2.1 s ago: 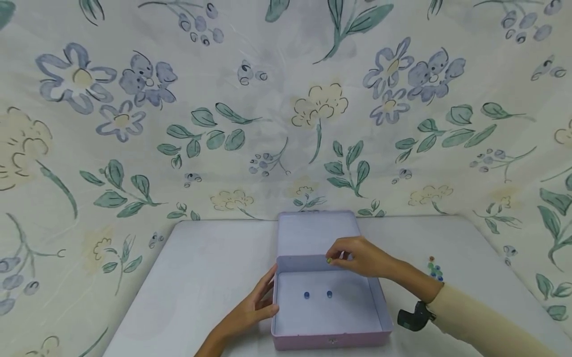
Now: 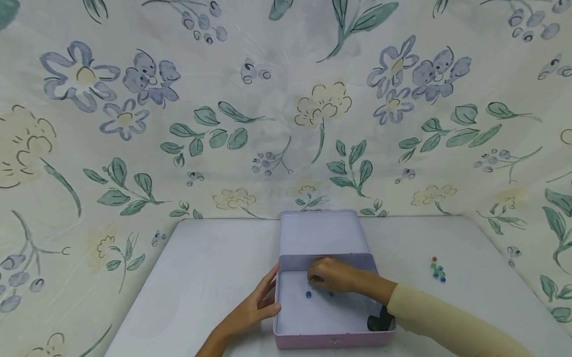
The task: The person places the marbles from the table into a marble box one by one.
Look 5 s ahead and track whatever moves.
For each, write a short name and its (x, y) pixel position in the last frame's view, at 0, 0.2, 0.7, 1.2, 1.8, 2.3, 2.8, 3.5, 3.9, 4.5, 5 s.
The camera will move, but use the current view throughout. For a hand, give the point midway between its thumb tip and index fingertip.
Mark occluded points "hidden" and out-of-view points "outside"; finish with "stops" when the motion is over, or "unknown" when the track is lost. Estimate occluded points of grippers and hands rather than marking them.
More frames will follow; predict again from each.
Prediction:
right hand: (296, 281) (295, 282) (297, 281) (297, 282) (295, 281) (295, 280) (308, 270) (352, 256) (373, 252) (403, 249) (421, 248)

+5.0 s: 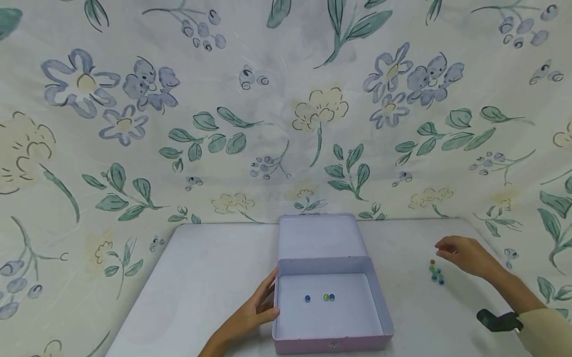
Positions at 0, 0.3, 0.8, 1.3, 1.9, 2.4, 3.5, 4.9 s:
red-brown glass marble: (433, 262) (433, 262) (433, 262) (432, 261) (431, 260) (431, 260) (419, 245) (366, 249)
right hand: (419, 251) (419, 255) (416, 261) (414, 262) (416, 260) (416, 260) (403, 245) (351, 250)

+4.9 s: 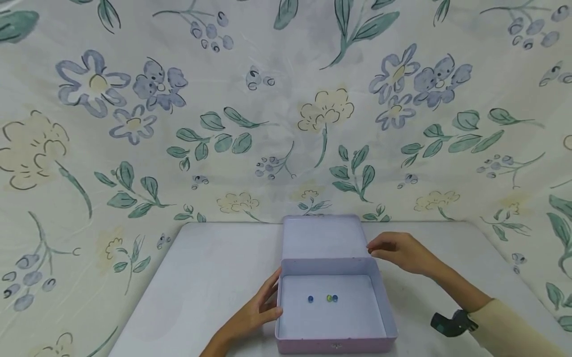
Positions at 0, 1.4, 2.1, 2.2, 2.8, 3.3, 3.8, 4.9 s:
red-brown glass marble: (370, 251) (323, 266) (312, 277) (311, 281) (310, 293) (310, 299) hidden hidden
right hand: (355, 251) (308, 265) (298, 278) (297, 280) (294, 290) (294, 297) stops

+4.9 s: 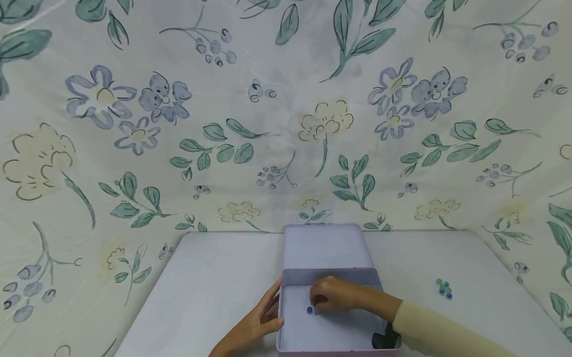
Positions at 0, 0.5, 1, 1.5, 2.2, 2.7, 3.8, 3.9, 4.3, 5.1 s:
green glass marble: (439, 282) (439, 282) (439, 282) (439, 282) (439, 282) (437, 280) (436, 280) (436, 281) (438, 277) (428, 269)
right hand: (299, 305) (304, 285) (357, 261) (407, 258) (422, 277) (420, 279) (418, 280) (418, 280) (420, 277) (411, 270)

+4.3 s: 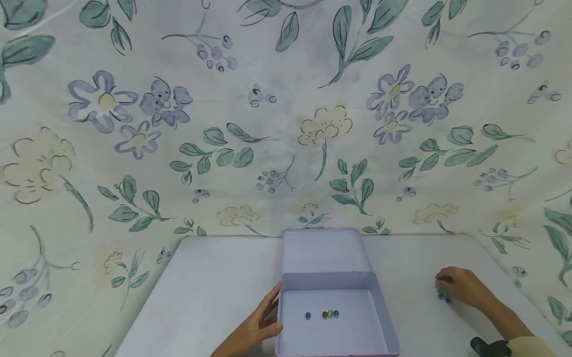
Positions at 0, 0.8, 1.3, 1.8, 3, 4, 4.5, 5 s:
green glass marble: (437, 281) (427, 273) (411, 270) (395, 268) (335, 277) (312, 289) (311, 299) (309, 308)
right hand: (419, 280) (410, 274) (394, 270) (378, 267) (319, 277) (297, 289) (296, 300) (294, 306)

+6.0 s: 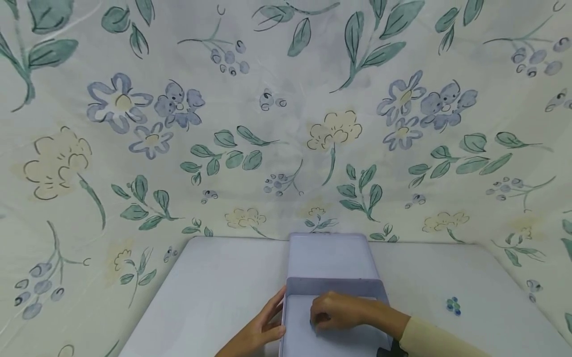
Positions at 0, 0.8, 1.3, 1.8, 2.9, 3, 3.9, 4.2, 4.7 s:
right hand: (300, 324) (302, 325) (303, 324) (306, 314) (382, 267) (393, 265) (438, 286) (439, 292) (437, 295)

